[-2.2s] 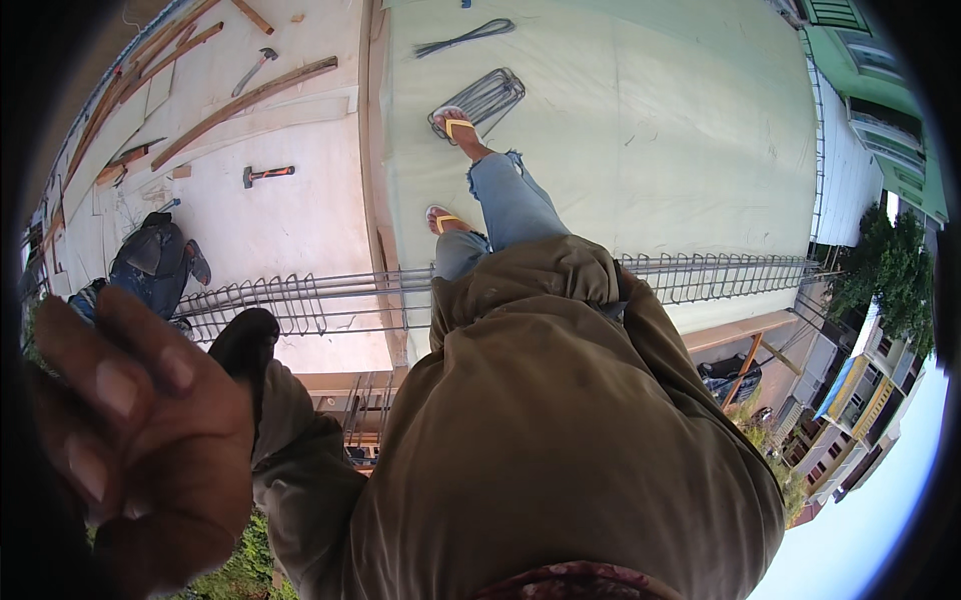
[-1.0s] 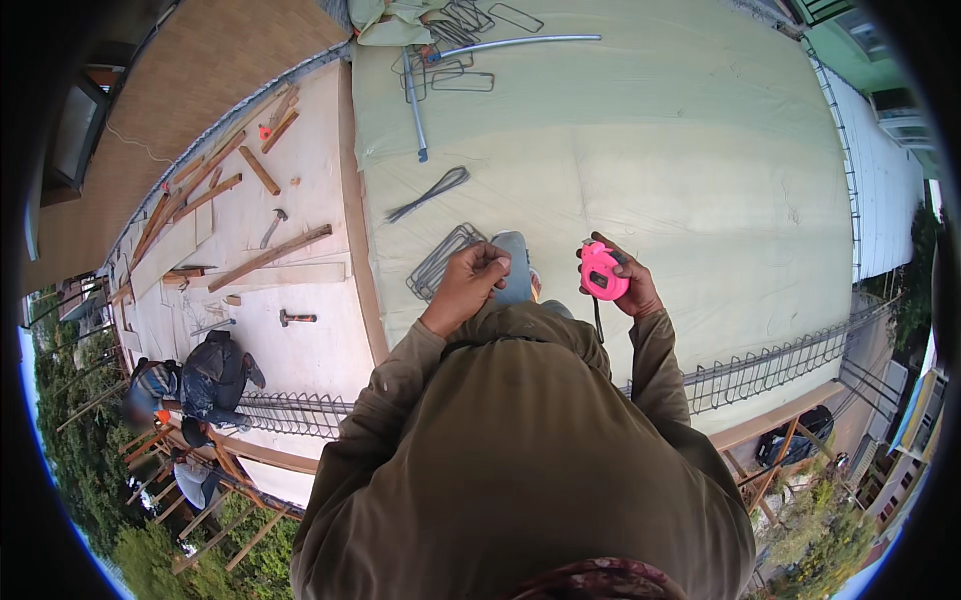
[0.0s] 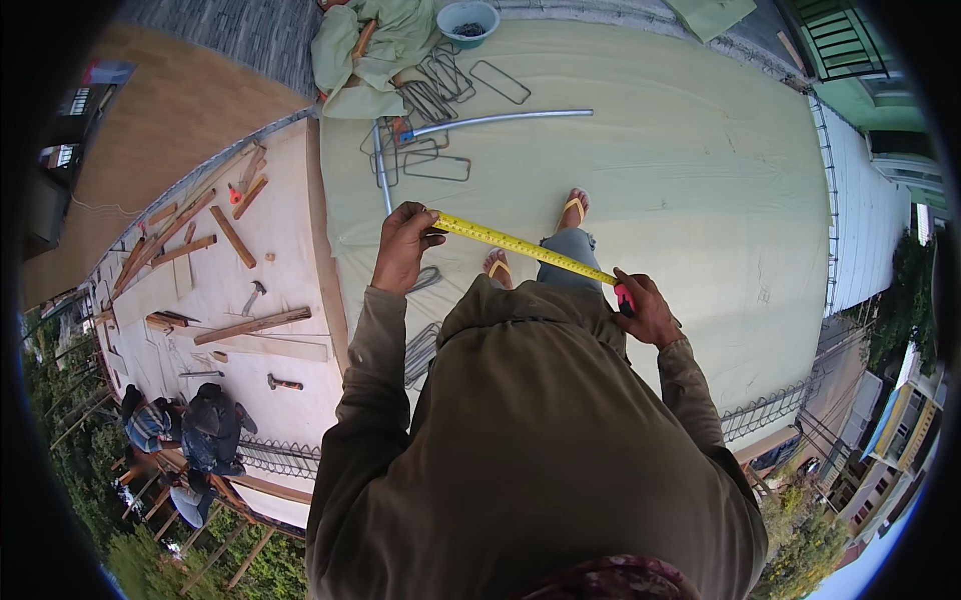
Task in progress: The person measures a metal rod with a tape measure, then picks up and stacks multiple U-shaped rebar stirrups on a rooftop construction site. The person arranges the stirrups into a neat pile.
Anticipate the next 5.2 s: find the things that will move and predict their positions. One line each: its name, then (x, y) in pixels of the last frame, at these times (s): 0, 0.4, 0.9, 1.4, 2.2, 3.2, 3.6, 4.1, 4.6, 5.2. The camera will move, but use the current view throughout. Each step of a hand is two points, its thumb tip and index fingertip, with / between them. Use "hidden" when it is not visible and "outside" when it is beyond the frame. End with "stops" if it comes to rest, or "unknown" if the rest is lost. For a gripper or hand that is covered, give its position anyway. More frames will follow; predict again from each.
pink tape measure: (623, 298) (638, 161) (594, 98) (576, 134) (587, 103) (603, 90) (595, 108) (570, 124) stops
left hand: (434, 213)/(430, 215) (458, 123)/(451, 134) (555, 117)/(554, 125) (511, 101)/(504, 107) (482, 110)/(490, 113) (480, 115)/(491, 118) (482, 110)/(491, 111) (490, 100)/(499, 102) (494, 96)/(504, 95) (496, 98)/(506, 98)
right hand: (619, 315)/(619, 269) (639, 174)/(629, 155) (594, 85)/(589, 91) (578, 128)/(574, 133) (586, 104)/(581, 104) (606, 94)/(596, 90) (585, 102)/(578, 112) (562, 114)/(553, 125) stops

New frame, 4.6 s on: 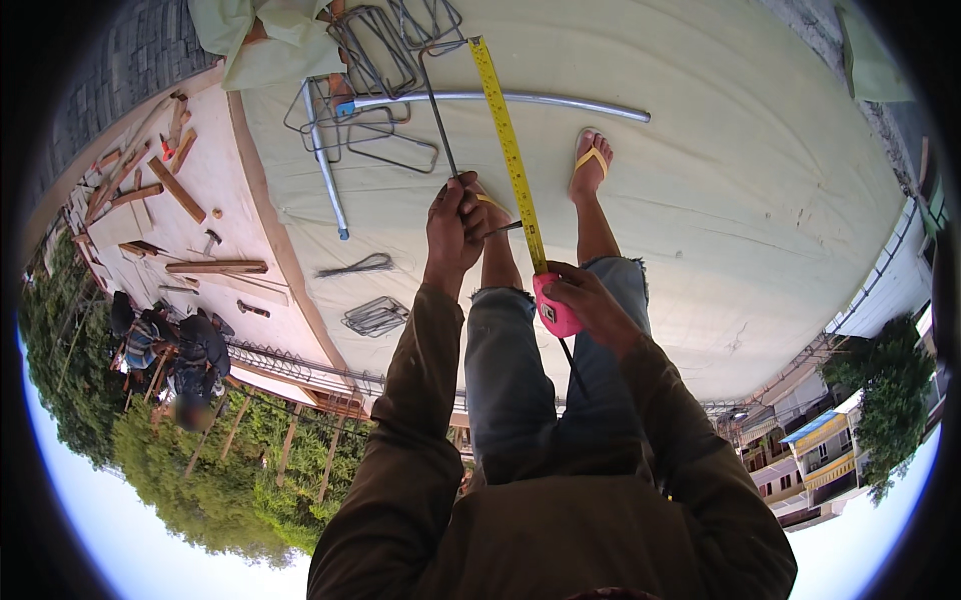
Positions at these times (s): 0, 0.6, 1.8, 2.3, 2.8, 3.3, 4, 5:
pink tape measure: (556, 304) (560, 302) (713, 263) (479, 468) (430, 518) (424, 555) (370, 559) (422, 485)
rectangular rebar stirrup: (475, 135) (487, 138) (409, 425) (386, 486) (390, 484) (391, 515) (364, 521) (380, 492)
left hand: (450, 179)/(472, 176) (455, 176)/(477, 174) (441, 372)/(449, 362) (422, 471)/(428, 450) (428, 487)/(430, 473) (415, 500)/(412, 470) (422, 520)/(405, 511) (422, 501)/(407, 482)
right hand: (549, 289)/(536, 273) (552, 285)/(545, 270) (691, 264)/(698, 209) (455, 492)/(417, 432) (411, 535)/(390, 494) (415, 568)/(408, 533) (357, 571)/(359, 538) (391, 489)/(415, 481)

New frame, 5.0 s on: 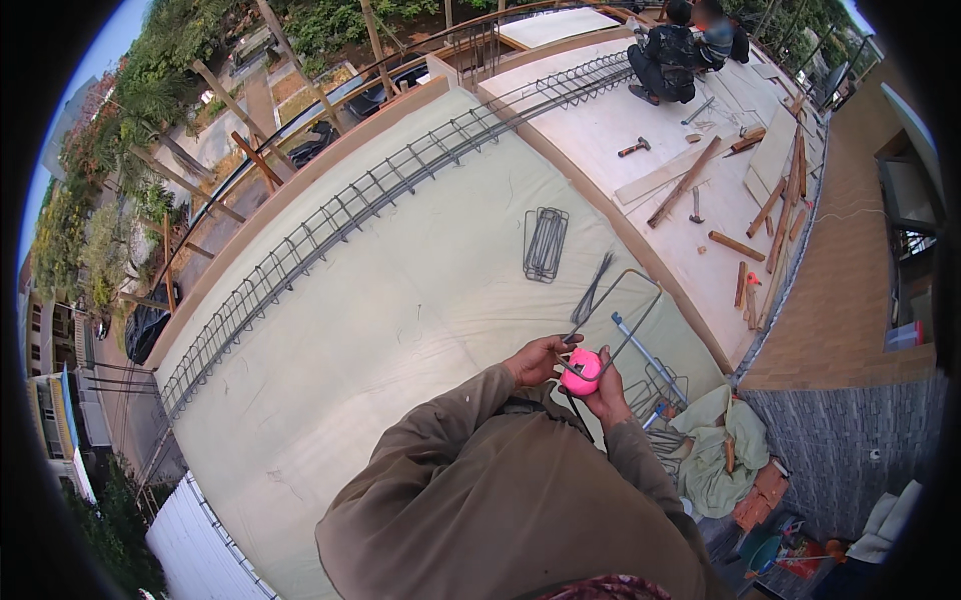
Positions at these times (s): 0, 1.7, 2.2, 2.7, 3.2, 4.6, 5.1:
pink tape measure: (581, 372) (509, 158) (444, 112) (443, 118) (465, 107) (560, 112) (558, 114)
rectangular rebar stirrup: (610, 322) (521, 103) (542, 66) (574, 70) (581, 72) (556, 87) (562, 94)
left hand: (567, 348)/(582, 341) (511, 135)/(514, 153) (445, 96)/(447, 109) (434, 109)/(443, 113) (455, 96)/(462, 104) (545, 119)/(555, 123) (545, 123)/(556, 126)
right hand: (607, 346)/(577, 351) (533, 116)/(531, 118) (545, 73)/(546, 78) (578, 79)/(578, 79) (583, 78)/(583, 83) (573, 91)/(571, 91) (577, 101)/(577, 101)

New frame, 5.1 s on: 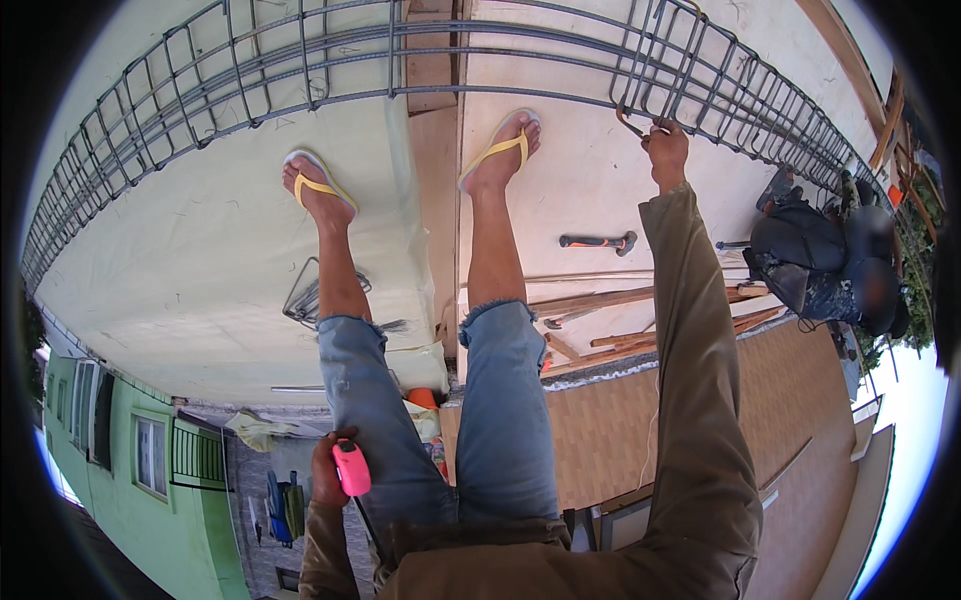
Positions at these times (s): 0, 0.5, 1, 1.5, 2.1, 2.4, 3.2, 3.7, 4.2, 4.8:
pink tape measure: (351, 468) (345, 467) (343, 463) (326, 464) (421, 564) outside outside outside (561, 507) (372, 504)
rectangular rebar stirrup: (661, 67) (658, 66) (625, 53) stops
left hand: (327, 434)/(351, 431) (324, 433)/(347, 431) (322, 429)/(345, 428) (302, 430)/(328, 427) (382, 554)/(395, 517) outside outside outside (577, 551)/(571, 508) (671, 378)/(664, 338)
right hand: (651, 128)/(653, 123) (651, 127)/(653, 124) (601, 120)/(619, 105) (523, 224)/(528, 208) (502, 575)/(444, 513) outside outside/(588, 595) outside/(546, 592) (548, 524)/(549, 497) (415, 467)/(397, 454)

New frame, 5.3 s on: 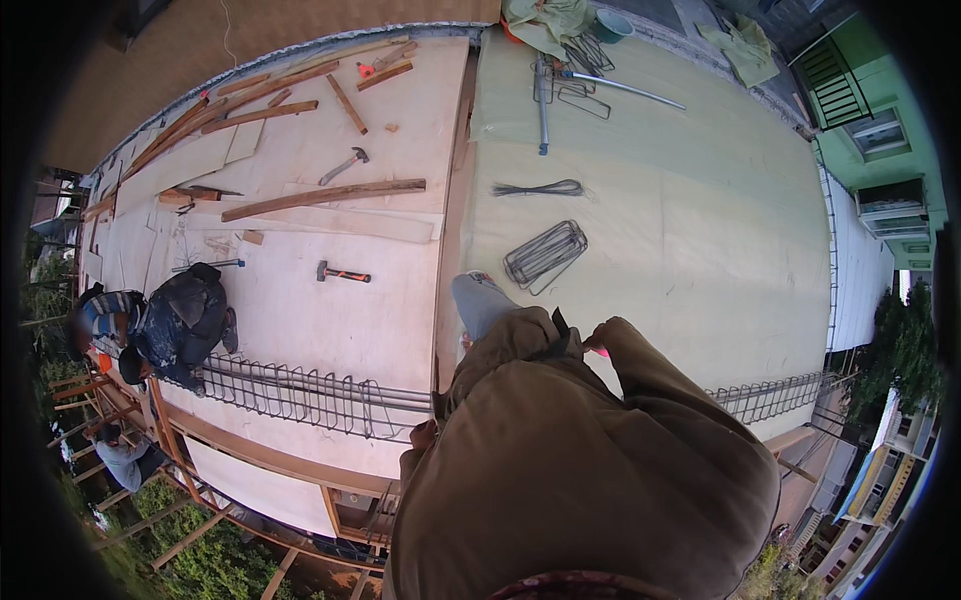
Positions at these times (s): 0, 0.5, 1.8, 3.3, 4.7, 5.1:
pink tape measure: (599, 349) (582, 278) (424, 372) (393, 334) (380, 309) (380, 309)
left hand: (431, 420)/(430, 421) (401, 359)/(402, 361) (396, 408)/(405, 371) (468, 465)/(475, 452) (431, 370)/(439, 367) (481, 352)/(494, 365)
right hand: (584, 353)/(597, 342) (577, 253)/(571, 266) (429, 322)/(427, 315) (347, 343)/(359, 338) (386, 310)/(383, 308) (368, 373)/(361, 375)

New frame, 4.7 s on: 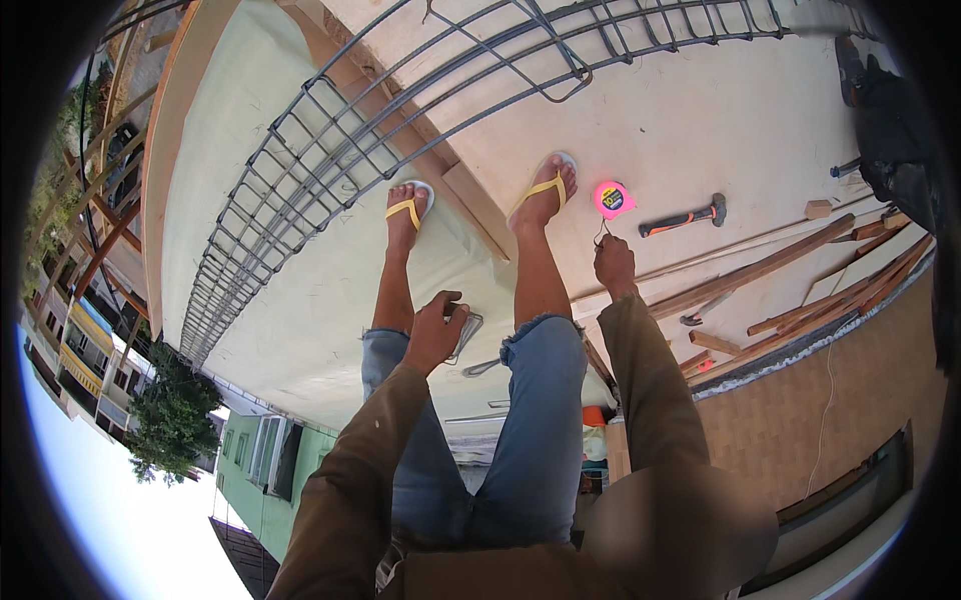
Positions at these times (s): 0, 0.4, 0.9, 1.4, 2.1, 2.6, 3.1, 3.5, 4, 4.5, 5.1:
rectangular rebar stirrup: (518, 42) (518, 42) (509, 40) (470, 107) (510, 147) (581, 343) (516, 478) (520, 507) (485, 553) (435, 427) (479, 436)
left hand: (463, 307)/(455, 297) (424, 393)/(394, 362) (430, 388)/(401, 362) (430, 383)/(404, 359) (418, 380)/(394, 355) (333, 350)/(319, 326) (257, 339)/(257, 325) (303, 390)/(299, 356) (500, 545)/(493, 543) (466, 414)/(471, 378) (512, 427)/(503, 394)
right hand: (599, 245)/(605, 241) (584, 113)/(597, 95) (587, 70)/(596, 63) (498, 159)/(508, 160) (545, 207)/(559, 208) (582, 370)/(602, 373) (507, 470)/(520, 469) (488, 496)/(501, 494) (476, 520)/(482, 522) (417, 482)/(426, 474) (334, 453)/(334, 444)

